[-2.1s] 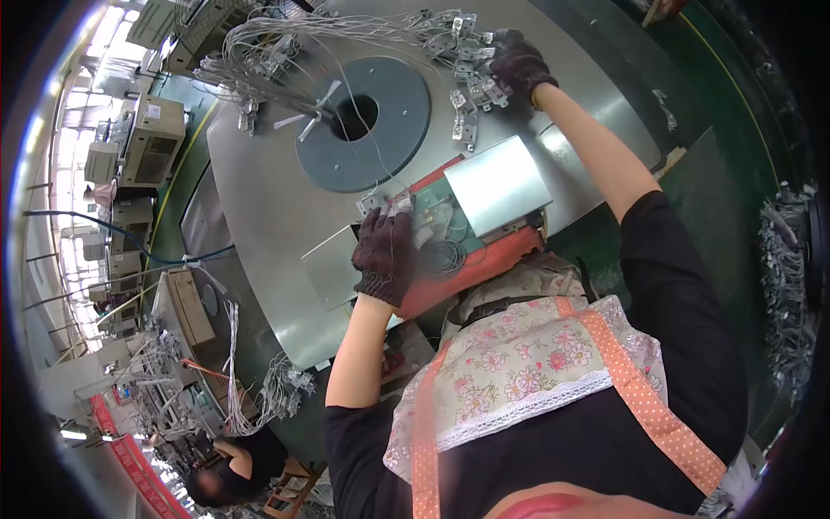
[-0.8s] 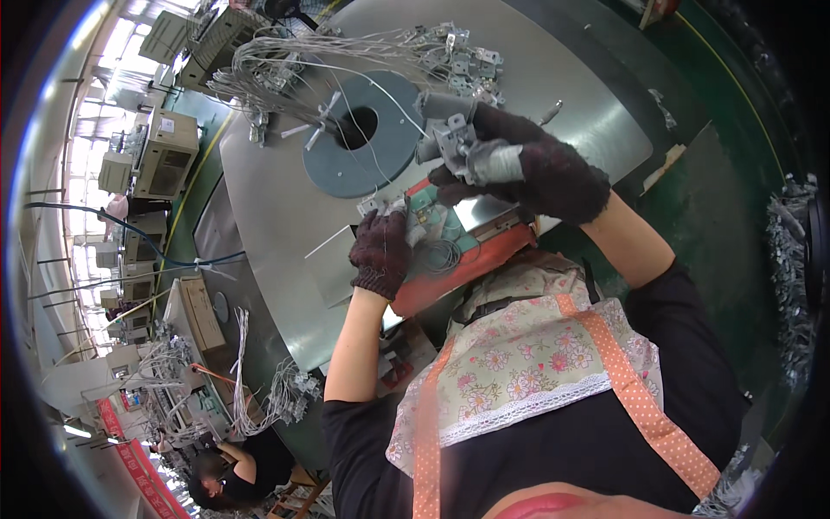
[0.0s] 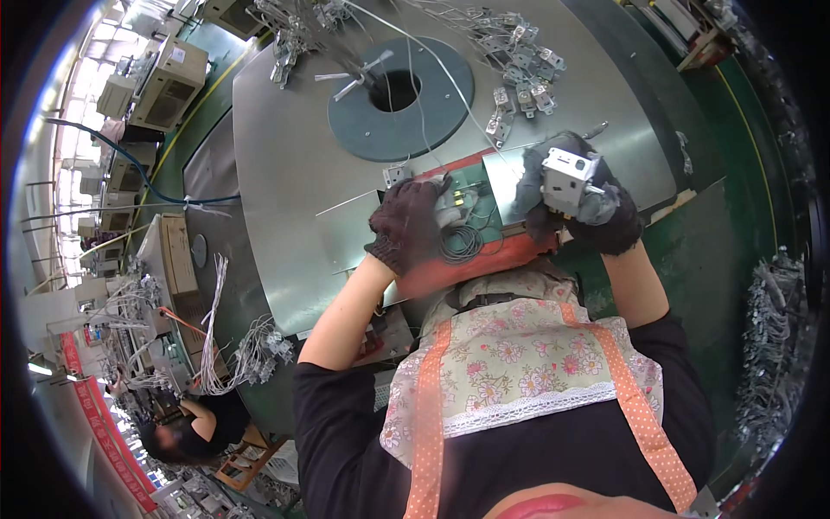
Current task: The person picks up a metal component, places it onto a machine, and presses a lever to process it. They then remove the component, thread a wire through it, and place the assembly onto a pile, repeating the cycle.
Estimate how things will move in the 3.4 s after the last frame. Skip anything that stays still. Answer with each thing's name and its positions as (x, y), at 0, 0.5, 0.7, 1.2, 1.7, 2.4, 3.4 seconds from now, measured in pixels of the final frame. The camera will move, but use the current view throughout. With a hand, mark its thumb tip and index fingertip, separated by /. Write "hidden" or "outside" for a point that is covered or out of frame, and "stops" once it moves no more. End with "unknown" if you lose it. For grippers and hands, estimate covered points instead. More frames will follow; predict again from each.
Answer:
metal thermostat with capillary wire: (438, 188) hidden hidden hidden (398, 173) stops
metal thermostat with capillary wire: (565, 180) (450, 200) (443, 201) (438, 203) (432, 184) (427, 181) (422, 180)
left hand: (458, 215)/(445, 179) (382, 157)/(376, 150) (369, 164)/(362, 158) (430, 205)/(432, 182) (450, 213)/(440, 183) (446, 210)/(435, 178) (441, 211)/(431, 178)
right hand: (585, 207)/(539, 161) (469, 207)/(449, 191) (459, 205)/(443, 195) (454, 228)/(436, 166) (504, 126)/(497, 97) (595, 45)/(606, 31) (564, 130)/(562, 81)

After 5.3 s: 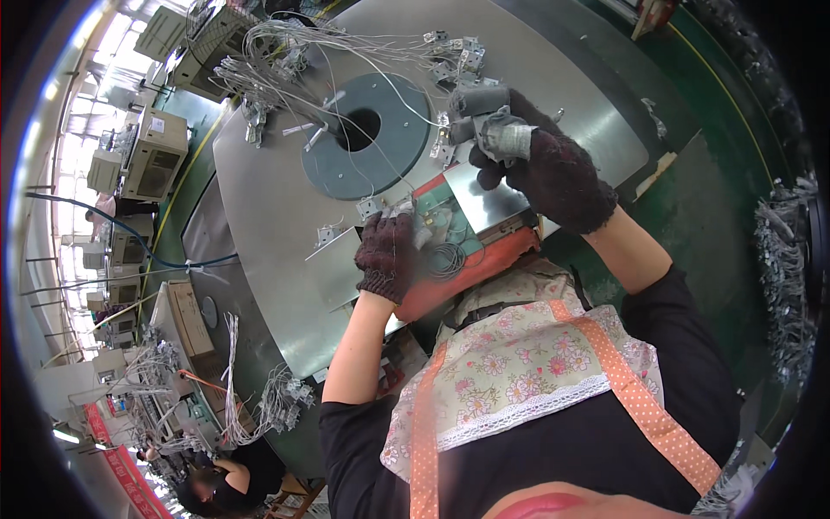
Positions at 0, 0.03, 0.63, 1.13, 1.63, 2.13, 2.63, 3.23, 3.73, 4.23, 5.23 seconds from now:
metal thermostat with capillary wire: (402, 208) (402, 207) (405, 209) (405, 208) (408, 194) hidden hidden (329, 214) stops
metal thermostat with capillary wire: (490, 134) (492, 134) (458, 146) (453, 152) (469, 161) (420, 224) (415, 223) (412, 225) (398, 217) stops
metal thermostat with capillary wire: hidden hidden hidden hidden hidden hidden hidden hidden hidden (529, 93) (467, 154)
left hand: (425, 234)/(410, 204) (425, 234)/(410, 204) (432, 235)/(414, 207) (433, 235)/(413, 207) (418, 195)/(404, 181) (355, 210)/(346, 209) (346, 200)/(335, 188) (416, 243)/(417, 218) (423, 239)/(408, 210) stops
right hand: (496, 134)/(460, 108) (501, 129)/(464, 103) (481, 172)/(437, 102) (467, 175)/(430, 119) (470, 190)/(454, 149) (440, 224)/(426, 217) (433, 224)/(425, 214) (423, 256)/(405, 223) (436, 198)/(411, 176) (527, 102)/(523, 68) (483, 136)/(446, 132)

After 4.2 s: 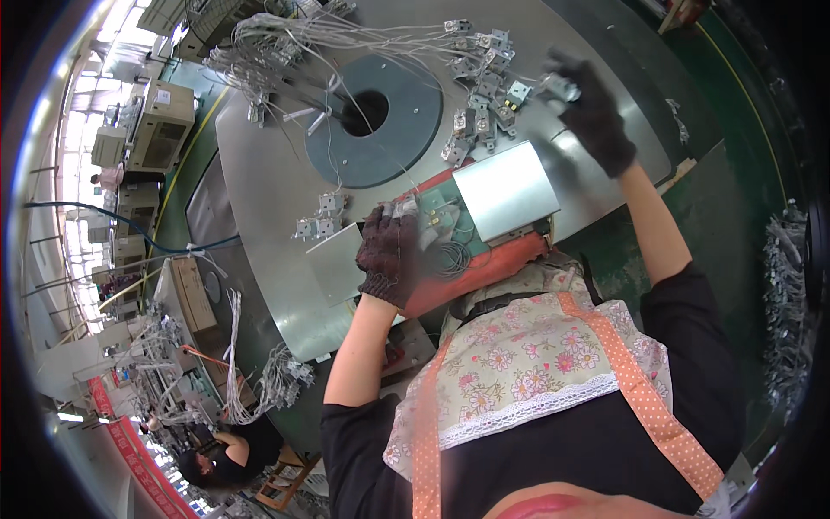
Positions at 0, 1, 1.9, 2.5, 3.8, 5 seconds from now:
metal thermostat with capillary wire: (405, 208) (401, 206) (401, 204) (404, 203) hidden (360, 210)
metal thermostat with capillary wire: (555, 90) (482, 159) (491, 164) (486, 161) (436, 214) (416, 200)
left hand: (429, 232)/(412, 199) (427, 230)/(410, 198) (428, 229)/(409, 196) (430, 229)/(411, 194) (371, 185)/(364, 172) (438, 231)/(421, 198)
right hand: (551, 98)/(551, 61) (501, 144)/(459, 131) (529, 172)/(476, 120) (508, 184)/(466, 127) (454, 215)/(436, 202) (475, 144)/(450, 121)

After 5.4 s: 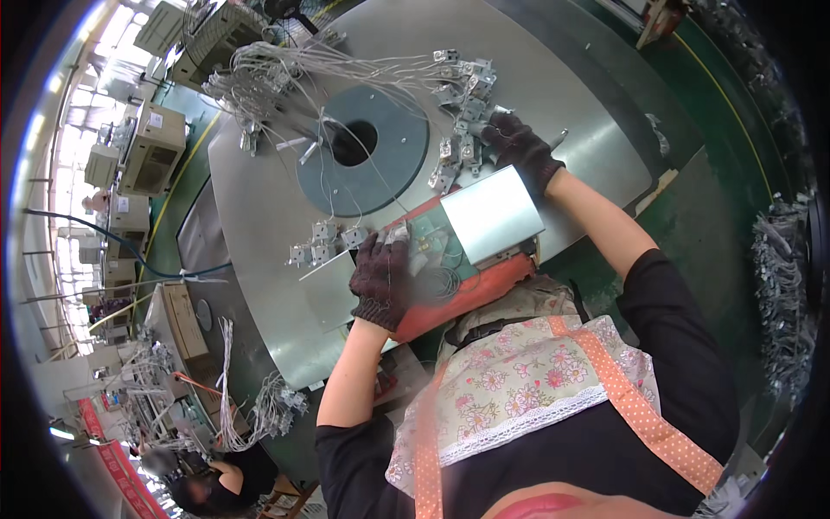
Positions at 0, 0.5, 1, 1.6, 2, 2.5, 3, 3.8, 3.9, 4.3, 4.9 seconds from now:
metal thermostat with capillary wire: (397, 234) (394, 240) (395, 236) (396, 232) (397, 230) (396, 227) (404, 231) hidden hidden hidden (364, 235)
metal thermostat with capillary wire: (494, 121) (547, 110) (537, 160) (470, 186) (474, 184) (467, 185) (498, 176) (424, 238) (421, 246) (418, 243) (415, 234)
left hand: (422, 259)/(404, 230) (422, 265)/(404, 234) (421, 265)/(403, 237) (421, 258)/(402, 229) (420, 256)/(404, 227) (423, 253)/(404, 224) (428, 255)/(414, 235) (356, 216)/(344, 212) (350, 226)/(336, 222) (361, 229)/(353, 217) (426, 251)/(421, 237)
right hand: (493, 151)/(482, 124) (546, 120)/(547, 88) (550, 157)/(515, 121) (497, 165)/(449, 159) (489, 212)/(454, 151) (477, 208)/(444, 157) (499, 202)/(477, 167) (444, 244)/(422, 233) (439, 247)/(421, 238) (434, 246)/(411, 228) (445, 217)/(423, 188)

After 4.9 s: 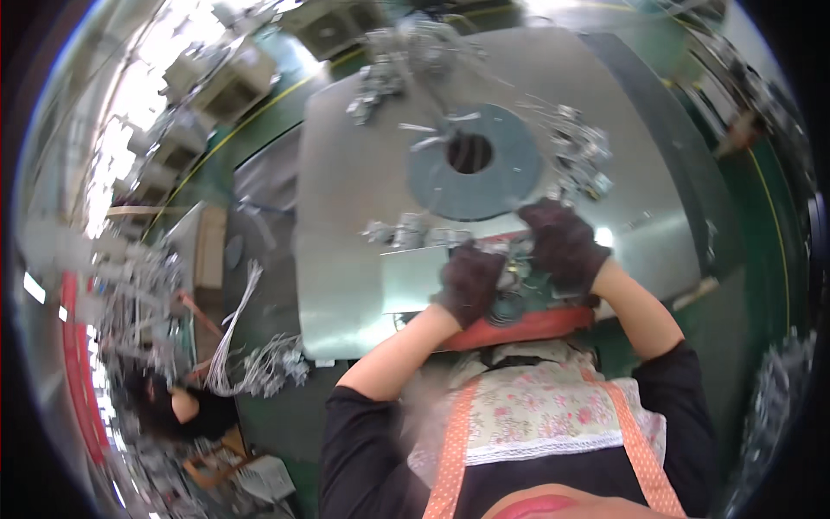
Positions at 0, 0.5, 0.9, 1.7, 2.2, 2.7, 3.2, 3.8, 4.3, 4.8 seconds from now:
metal thermostat with capillary wire: (497, 255) (496, 248) (483, 250) (480, 245) (477, 248) (478, 244) (480, 250) (501, 266) (487, 255) (473, 245)
metal thermostat with capillary wire: hidden (564, 203) (640, 197) (583, 224) (567, 232) (563, 226) (563, 230) (591, 224) (498, 269) (493, 265)
left hand: (498, 275)/(498, 261) (499, 271)/(501, 254) (499, 280)/(491, 251) (498, 279)/(491, 245) (493, 281)/(489, 255) (494, 278)/(489, 250) (495, 282)/(487, 253) (516, 277)/(511, 249) (440, 217)/(442, 209) (455, 232)/(456, 211)
right hand: (531, 250)/(520, 217) (562, 228)/(567, 212) (642, 213)/(642, 177) (598, 215)/(568, 199) (581, 253)/(547, 203) (566, 248)/(545, 198) (567, 247)/(552, 211) (588, 240)/(569, 212) (514, 273)/(500, 262) (509, 278)/(497, 249)

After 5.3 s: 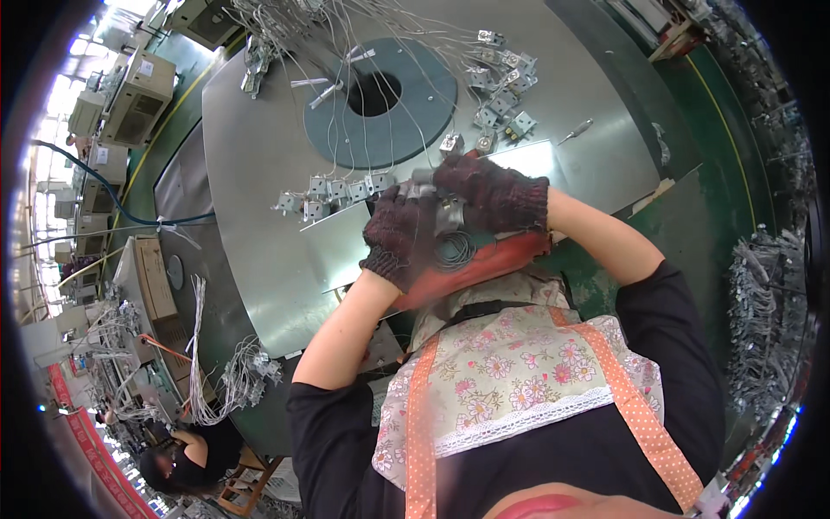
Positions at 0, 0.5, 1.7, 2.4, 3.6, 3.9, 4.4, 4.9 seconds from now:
metal thermostat with capillary wire: (441, 208) (413, 189) (417, 188) (410, 189) (419, 188) (422, 189) hidden hidden
metal thermostat with capillary wire: hidden hidden (551, 115) (501, 149) (490, 155) (491, 161) (442, 192) (427, 202)
left hand: (443, 221)/(436, 191) (441, 219)/(424, 191) (446, 222)/(425, 188) (428, 220)/(416, 188) (440, 219)/(427, 184) (443, 224)/(430, 195) (401, 159)/(390, 145) (355, 165)/(345, 148)
right hand: (449, 210)/(422, 175) (442, 165)/(435, 148) (572, 122)/(543, 106) (520, 141)/(477, 119) (499, 176)/(471, 123) (509, 189)/(471, 134) (456, 209)/(444, 185) (449, 210)/(432, 196)

